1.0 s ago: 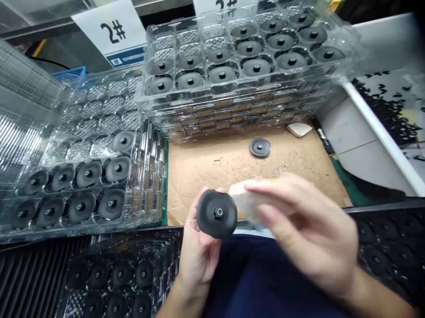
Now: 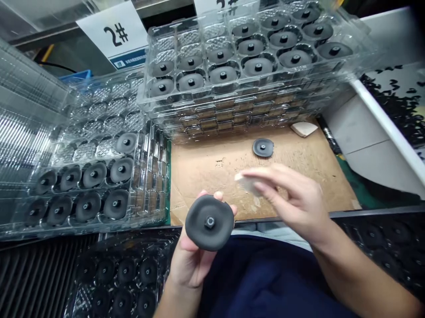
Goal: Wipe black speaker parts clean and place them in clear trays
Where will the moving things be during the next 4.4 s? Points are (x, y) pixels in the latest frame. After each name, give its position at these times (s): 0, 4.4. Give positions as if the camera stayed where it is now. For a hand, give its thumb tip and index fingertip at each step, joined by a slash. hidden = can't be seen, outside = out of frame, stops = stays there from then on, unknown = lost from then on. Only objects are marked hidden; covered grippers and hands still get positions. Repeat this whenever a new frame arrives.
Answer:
black speaker diaphragm: (210, 223) (219, 221)
white wedge sponge: (248, 184) (195, 247)
left hand: (189, 239)/(199, 196) (214, 228)/(222, 212)
right hand: (255, 186)/(240, 179) (216, 241)/(192, 238)

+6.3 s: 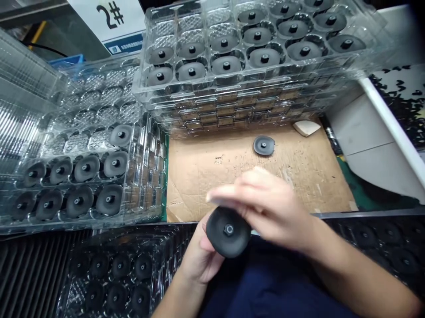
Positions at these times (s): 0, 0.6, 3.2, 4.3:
black speaker diaphragm: hidden (221, 216) (212, 226) hidden
white wedge sponge: (224, 201) (245, 198) (208, 211) (201, 239)
right hand: (232, 207)/(212, 207) (242, 201)/(227, 191) (220, 209)/(200, 212) (219, 243)/(196, 236)

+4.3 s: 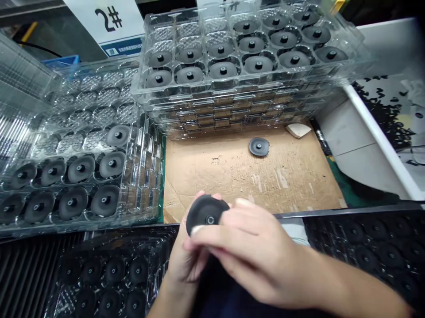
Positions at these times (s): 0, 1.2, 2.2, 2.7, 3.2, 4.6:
black speaker diaphragm: hidden (210, 221) (203, 204) (207, 214) (206, 213) (224, 215)
white wedge sponge: (199, 232) (233, 189) (195, 224) (232, 210) (178, 234) (216, 192)
right hand: (217, 236)/(195, 230) (229, 198)/(214, 193) (207, 228)/(188, 219) (233, 213)/(217, 205) (204, 228)/(180, 228) (233, 218)/(235, 209)

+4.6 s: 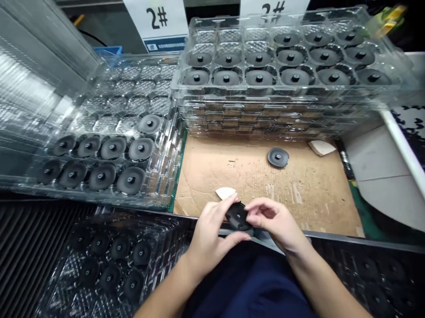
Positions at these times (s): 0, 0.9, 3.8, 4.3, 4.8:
black speaker diaphragm: (239, 216) (65, 292) hidden (72, 264) (72, 264)
black speaker diaphragm: hidden hidden hidden (188, 197) (198, 202)
white wedge sponge: (226, 193) (226, 193) (223, 195) (219, 209) (202, 220)
left hand: (246, 236)/(239, 195) (45, 295)/(40, 285) unknown
right hand: (248, 221)/(250, 213) (251, 221)/(248, 210) (230, 200)/(222, 187) (220, 203)/(214, 199) (197, 209)/(183, 208)

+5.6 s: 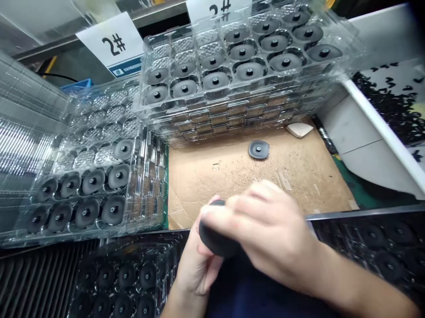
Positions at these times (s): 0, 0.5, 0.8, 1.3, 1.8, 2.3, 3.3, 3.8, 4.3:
black speaker diaphragm: hidden hidden (227, 228) (217, 231) (217, 227) (216, 218) (209, 203) (213, 212) (219, 207)
white wedge sponge: (209, 212) (234, 197) (248, 204) (245, 206) (246, 200) (210, 218) (199, 221) (214, 219) (215, 218)
right hand: (232, 224)/(214, 227) (245, 203)/(225, 203) (248, 202)/(240, 193) (245, 208)/(238, 201) (248, 198)/(240, 193) (235, 214)/(214, 217) (210, 221)/(192, 216) (214, 219)/(200, 217) (228, 221)/(210, 231)

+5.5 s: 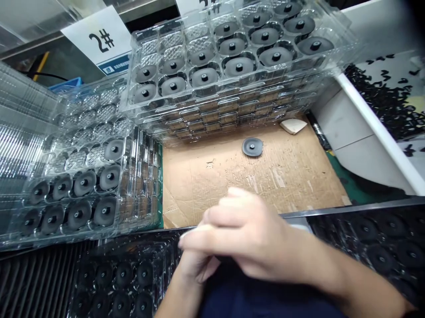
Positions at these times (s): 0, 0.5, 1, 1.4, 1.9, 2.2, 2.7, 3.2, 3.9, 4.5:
black speaker diaphragm: hidden (214, 239) (208, 224) (200, 218) (203, 228) (205, 217) (209, 227) (205, 227) (208, 223) (210, 217)
white wedge sponge: (184, 240) (195, 222) (205, 206) (235, 209) (189, 214) (206, 228) (202, 214) (238, 216) (217, 217) (247, 195)
left hand: (213, 217)/(225, 221) (188, 257)/(205, 227) (194, 253)/(200, 209) (184, 237)/(196, 197) (209, 229)/(210, 205) (210, 230)/(206, 198) (203, 234)/(208, 200) (183, 242)/(203, 203) (204, 244)/(202, 198) (212, 232)/(202, 196)
right hand: (222, 237)/(196, 248) (218, 217)/(202, 225) (219, 203)/(198, 207) (235, 203)/(226, 201) (196, 221)/(183, 217) (205, 229)/(190, 229) (230, 204)/(205, 215) (242, 212)/(233, 208) (229, 222)/(211, 208) (245, 201)/(231, 184)

